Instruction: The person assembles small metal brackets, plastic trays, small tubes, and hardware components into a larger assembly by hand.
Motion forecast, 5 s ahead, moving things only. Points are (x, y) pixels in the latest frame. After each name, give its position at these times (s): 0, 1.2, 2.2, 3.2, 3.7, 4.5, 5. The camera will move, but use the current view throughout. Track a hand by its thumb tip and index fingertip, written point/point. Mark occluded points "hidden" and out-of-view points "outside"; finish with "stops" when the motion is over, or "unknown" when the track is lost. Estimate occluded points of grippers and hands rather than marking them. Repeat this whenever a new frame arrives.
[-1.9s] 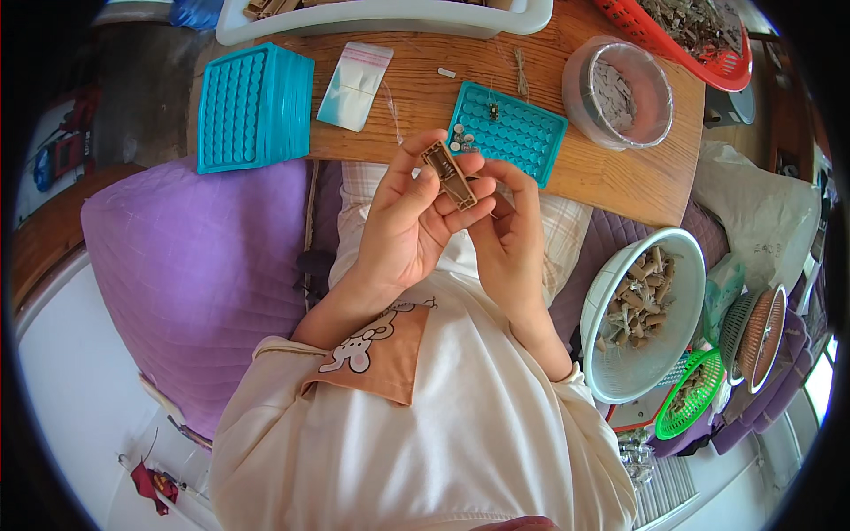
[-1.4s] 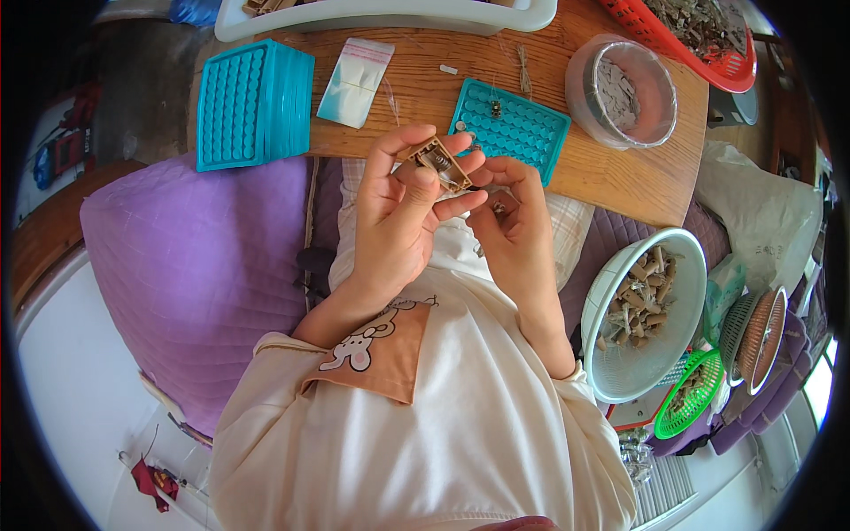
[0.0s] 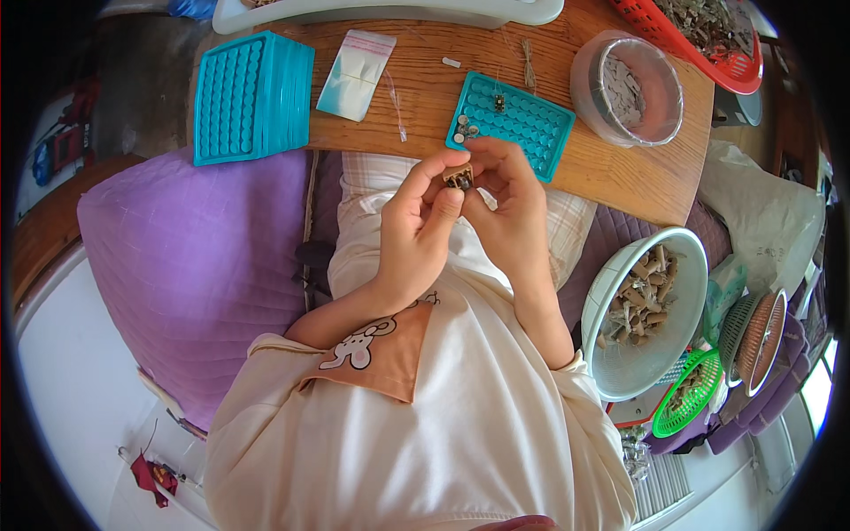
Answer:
brown cork-shaped half shell with light module: (458, 177) (435, 176) (438, 182) (447, 182) (453, 196) (425, 127) (441, 125)
brown cork-shaped half shell cover: hidden hidden hidden hidden hidden outside (531, 94)
left hand: (459, 188)/(463, 153) (430, 165)/(446, 146) (436, 170)/(453, 153) (448, 182)/(464, 164) (451, 201)/(471, 183) (406, 120)/(424, 90) (437, 141)/(432, 85)
right hand: (461, 189)/(470, 148) (463, 171)/(460, 158) (461, 174)/(461, 165) (467, 179)/(472, 163) (465, 160)/(449, 121) outside (532, 118)/(538, 92)

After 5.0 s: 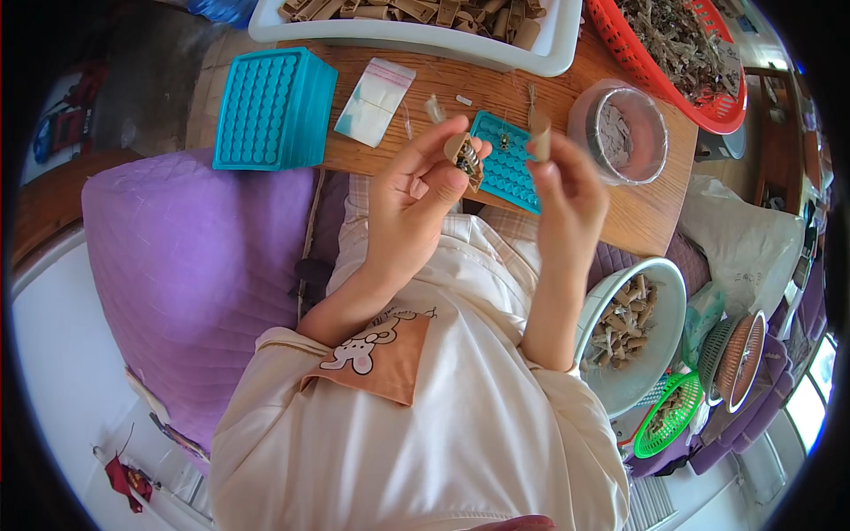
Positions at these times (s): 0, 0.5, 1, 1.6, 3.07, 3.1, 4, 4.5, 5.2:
brown cork-shaped half shell with light module: (465, 159) (480, 166) (473, 188) (437, 163) (492, 175) (491, 175) (622, 252) hidden hidden
brown cork-shaped half shell cover: (539, 137) (493, 174) (482, 190) (444, 166) (497, 178) (496, 178) (625, 253) hidden hidden
left hand: (462, 174)/(457, 123) (496, 196)/(488, 144) (490, 212)/(494, 179) (419, 151)/(453, 145) (483, 151)/(508, 171) (483, 152)/(508, 173) (515, 178)/(531, 176) (500, 148)/(513, 141) unknown
right hand: (539, 159)/(545, 136) (480, 203)/(499, 177) (449, 214)/(457, 190) (606, 126)/(614, 119) (518, 168)/(522, 162) (518, 169)/(521, 163) (636, 261)/(635, 251) (551, 287)/(551, 261) (436, 173)/(401, 197)

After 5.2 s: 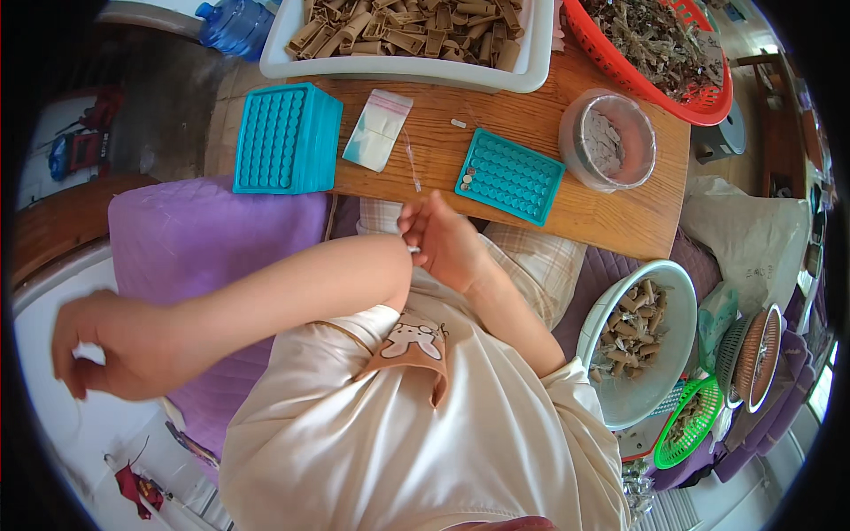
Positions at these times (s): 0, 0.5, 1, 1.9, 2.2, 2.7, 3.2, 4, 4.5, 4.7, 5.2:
left hand: (66, 374)/(63, 367) (106, 418)/(112, 423) (112, 412)/(115, 416) (134, 441)/(130, 444) (144, 453)/(138, 457) (159, 474)/(147, 477) (174, 494)/(155, 497) outside outside (147, 526)/outside (120, 403)/(104, 401)
right hand: (439, 192)/(407, 215) (445, 199)/(413, 236) (415, 216)/(401, 251) (394, 237)/(377, 260) (390, 235)/(377, 268) (390, 236)/(375, 261) (377, 255)/(388, 261) (365, 238)/(355, 275) (363, 233)/(367, 265) (358, 232)/(367, 253) (356, 195)/(358, 223)

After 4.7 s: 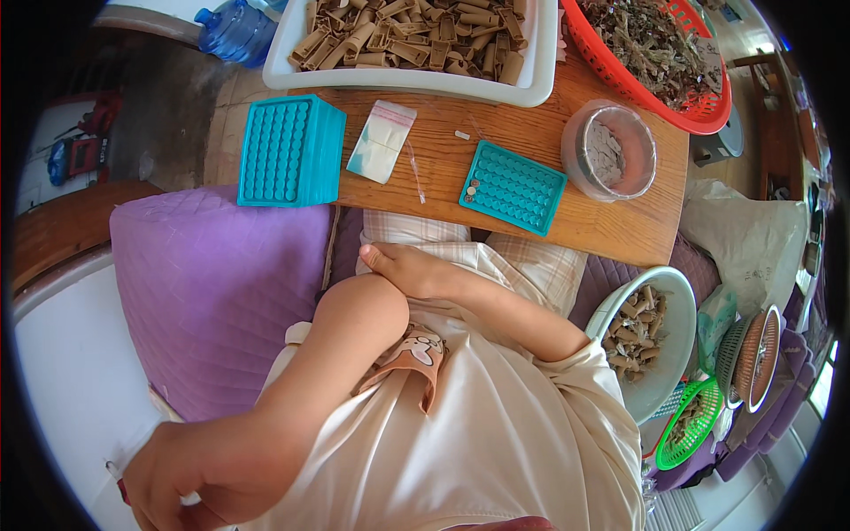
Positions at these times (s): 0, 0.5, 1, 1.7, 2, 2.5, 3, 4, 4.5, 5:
small light module with wire bundle: hidden (132, 418) (327, 134) (420, 150) (436, 160) (465, 171) (480, 178) (437, 154) (482, 202) (404, 167)
brown cork-shaped half shell: hidden hidden hidden (432, 147) (440, 162) (465, 177) (481, 181) (443, 160) (479, 195) (410, 172)
left hand: outside (138, 421)/(122, 420) (324, 137)/(320, 114) (420, 155)/(398, 131) (445, 163)/(441, 135) (468, 171)/(479, 150) (486, 185)/(492, 161) (424, 152)/(445, 135) (482, 210)/(483, 171) (410, 169)/(410, 141)
right hand: (361, 248)/(370, 268) (359, 216)/(361, 242) (413, 27)/(402, 8) (431, 163)/(430, 137) (443, 178)/(439, 157) (479, 170)/(454, 177) (495, 163)/(468, 183) (481, 194)/(480, 147) (492, 215)/(479, 160) (490, 182)/(497, 159)

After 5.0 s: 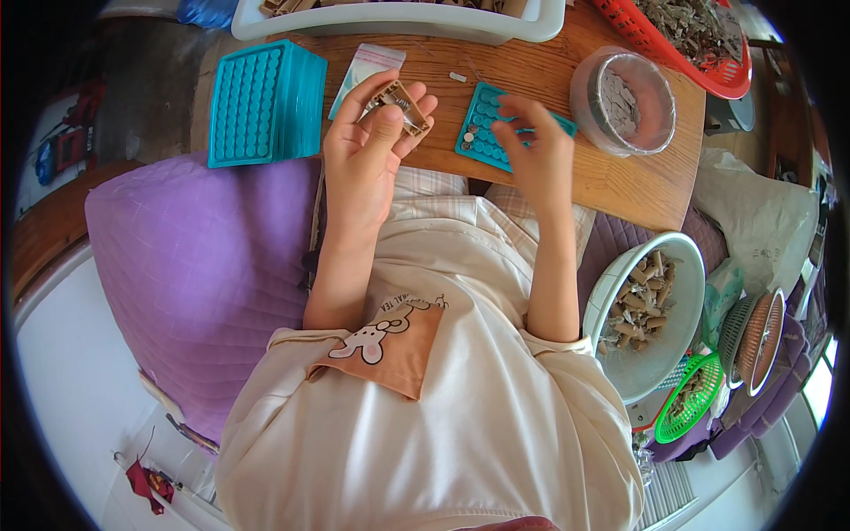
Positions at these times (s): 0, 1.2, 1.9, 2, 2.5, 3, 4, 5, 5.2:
small light module with wire bundle: (392, 104) (421, 138) (436, 145) (429, 141) (427, 146) (428, 149) (429, 151) (395, 144) (398, 147)
brown cork-shaped half shell: (398, 109) (421, 149) (435, 156) (429, 152) (427, 156) (429, 159) (429, 161) (397, 152) (398, 156)
left hand: (399, 105)/(399, 75) (416, 133)/(432, 120) (433, 144)/(450, 128) (426, 140)/(445, 125) (422, 143)/(440, 128) (422, 146)/(442, 132) (424, 149)/(441, 132) (391, 140)/(407, 125) (394, 142)/(410, 126)
right hand: (494, 125)/(502, 99) (479, 142)/(473, 124) (510, 174)/(499, 158) (557, 206)/(514, 176) (576, 232)/(531, 223) (583, 238)/(540, 230) (567, 225)/(537, 230) (475, 145)/(482, 138) (472, 149)/(476, 141)

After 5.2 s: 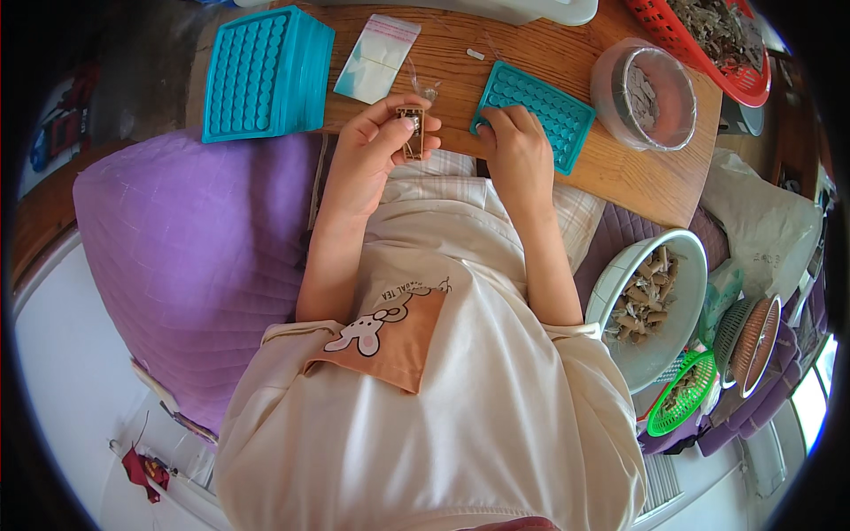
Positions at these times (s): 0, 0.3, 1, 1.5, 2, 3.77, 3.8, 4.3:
small light module with wire bundle: (410, 125) (426, 127) (473, 142) (427, 130) (428, 108) (438, 116) stops
brown cork-shaped half shell: (410, 134) (426, 138) (474, 148) (426, 141) (430, 118) (438, 123) stops
silver button battery: (481, 125) (483, 121) (478, 146) hidden hidden hidden hidden hidden
left hand: (406, 119)/(424, 103) (426, 125)/(439, 108) (478, 158)/(484, 135) (427, 132)/(447, 113) (430, 110)/(440, 80) (437, 102)/(453, 89) (431, 102)/(447, 89) (432, 95)/(449, 84)
right hand: (486, 130)/(491, 122) (489, 129)/(493, 122) (487, 156)/(494, 128) outside outside (557, 208)/(562, 189) (572, 229)/(574, 213) (562, 253)/(560, 236)

